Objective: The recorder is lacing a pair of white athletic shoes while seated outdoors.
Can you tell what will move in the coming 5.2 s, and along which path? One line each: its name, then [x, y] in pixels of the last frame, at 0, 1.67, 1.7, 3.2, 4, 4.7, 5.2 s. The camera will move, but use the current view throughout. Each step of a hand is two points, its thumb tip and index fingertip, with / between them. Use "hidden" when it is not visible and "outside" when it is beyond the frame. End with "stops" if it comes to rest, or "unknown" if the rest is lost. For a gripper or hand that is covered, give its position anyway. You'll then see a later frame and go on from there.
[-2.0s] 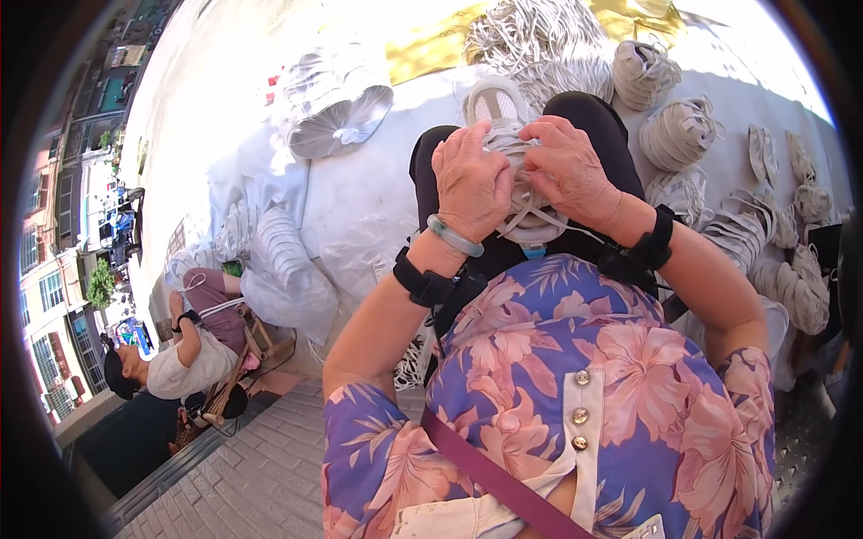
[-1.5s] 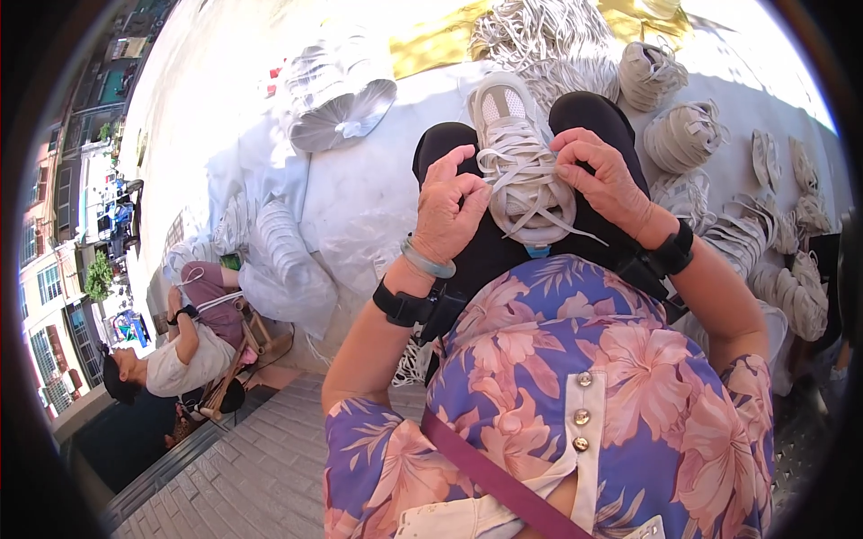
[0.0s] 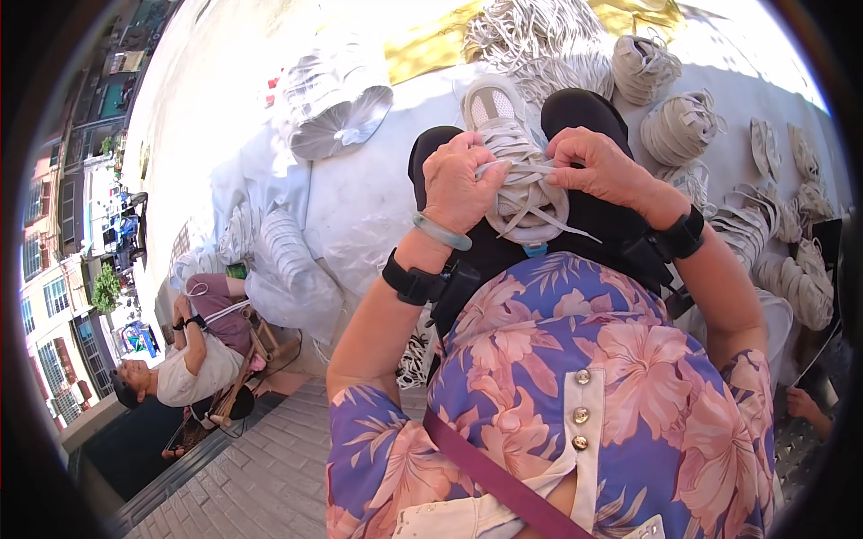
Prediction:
left hand: [502, 168]/[489, 164] [517, 172]/[515, 153] [516, 172]/[514, 154] [458, 185]/[453, 184] [446, 190]/[442, 190] [490, 228]/[482, 202] [489, 207]/[479, 181]
right hand: [552, 175]/[574, 174] [532, 181]/[523, 172] [530, 180]/[521, 171] [559, 168]/[562, 167] [559, 174]/[560, 174] [559, 196]/[572, 185] [560, 165]/[570, 161]

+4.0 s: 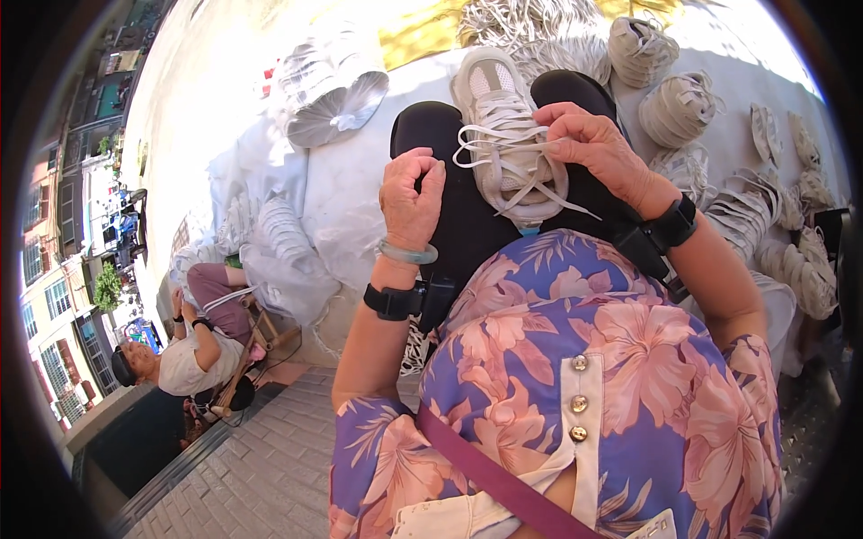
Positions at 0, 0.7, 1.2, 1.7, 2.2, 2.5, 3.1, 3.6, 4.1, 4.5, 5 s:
laced white athletic shoe upper: [510, 137] [516, 137] [508, 129] [575, 107] [505, 131] [513, 129] [502, 127] [560, 122] [739, 217] [696, 192] [688, 181]
left hand: [439, 167]/[434, 168] [485, 206]/[476, 179] [484, 185]/[472, 159] [461, 163]/[460, 158] [475, 159]/[480, 164] [477, 156]/[483, 161] [463, 143]/[474, 157] [461, 138]/[467, 135] [460, 138]/[459, 136] [463, 148]/[453, 138] [462, 148]/[442, 134]
right hand: [554, 148]/[554, 149] [555, 172]/[568, 161] [555, 141]/[566, 137] [643, 129]/[625, 125] [561, 158]/[560, 123] [573, 138]/[572, 118] [550, 143]/[555, 131] [575, 139]/[567, 121] [732, 254]/[731, 245] [698, 227]/[704, 225] [692, 207]/[697, 205]

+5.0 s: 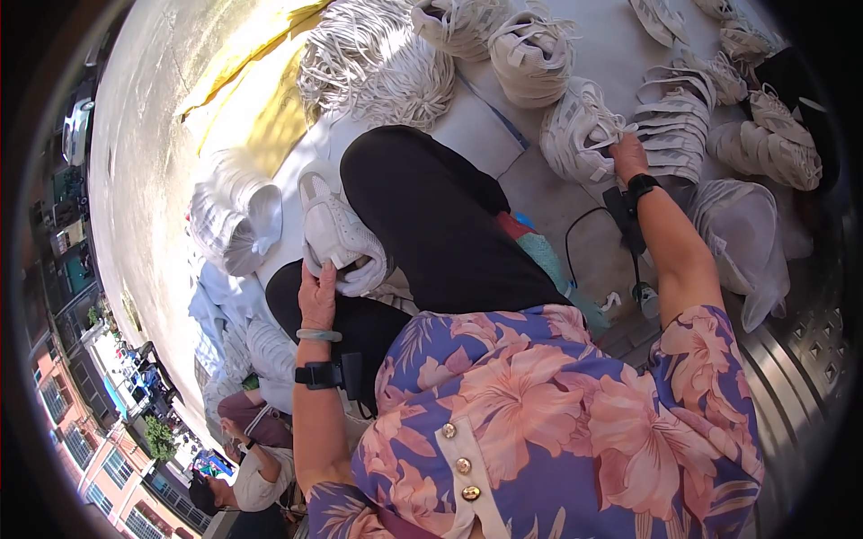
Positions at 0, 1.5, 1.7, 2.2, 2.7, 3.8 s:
laced white athletic shoe upper: [583, 131] hidden hidden [526, 159] stops
nested stack of white shoe uppers: [341, 236] [357, 241] [360, 235] [349, 242] [270, 309] [270, 309]
flat white shoelace: hidden [429, 100] [429, 105] [333, 121] [330, 346] [406, 255]
left hand: [326, 265]/[313, 251] [365, 320]/[357, 283] [373, 318]/[365, 278] [378, 293]/[363, 262] [356, 325]/[311, 291] [271, 285]/[297, 286]
right hand: [607, 148]/[614, 141] [431, 101]/[435, 100] [432, 104]/[436, 102] [334, 80]/[346, 84] [373, 365]/[379, 357] [593, 209]/[594, 206]

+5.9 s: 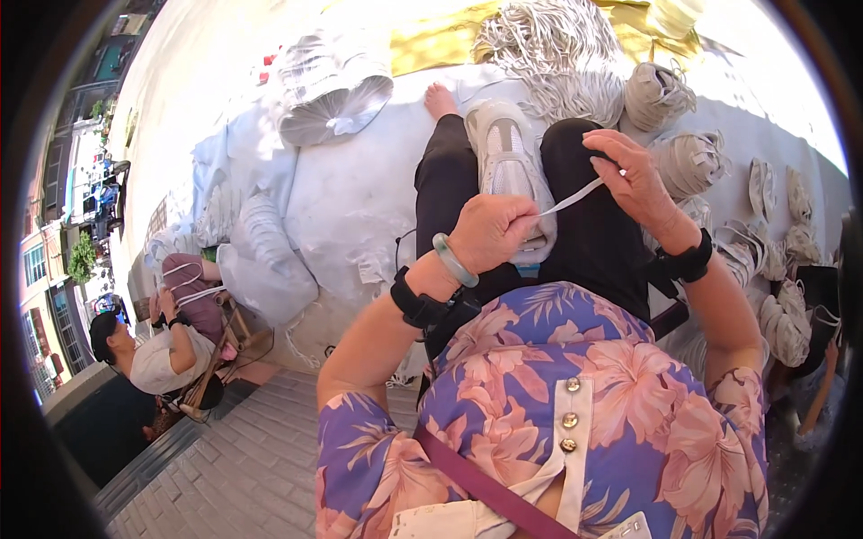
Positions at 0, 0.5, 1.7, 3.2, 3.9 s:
flat white shoelace: [569, 201] [532, 205] [515, 158] [518, 151] [479, 173]
left hand: [530, 221]/[529, 218] [523, 214]/[520, 210] [510, 183]/[497, 163] [519, 165]/[515, 161] [354, 216]/[347, 218]
right hand: [603, 161]/[596, 148] [543, 202]/[541, 197] [536, 157]/[539, 160] [525, 156]/[529, 158] [578, 162]/[568, 148]

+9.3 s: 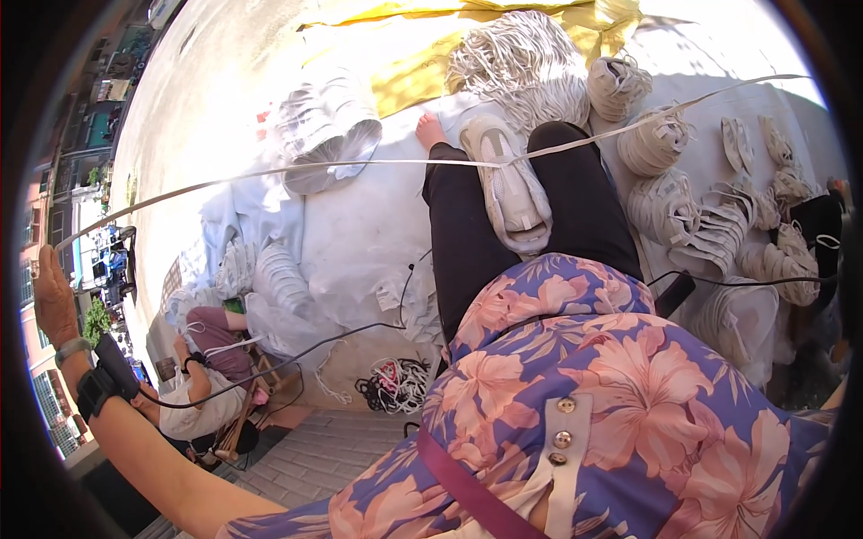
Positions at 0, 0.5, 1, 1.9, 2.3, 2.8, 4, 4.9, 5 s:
flat white shoelace: [499, 164] [487, 171] [496, 167] [498, 169] [500, 169] [501, 168] [522, 159] [497, 169] [495, 171]
left hand: [52, 254]/[47, 250] [173, 231]/[183, 241] [482, 188]/[481, 196] [492, 190]/[487, 196] [496, 190]/[493, 196] [506, 195]/[507, 191] [503, 194]/[503, 191] [473, 190]/[473, 189] [469, 193]/[469, 196]

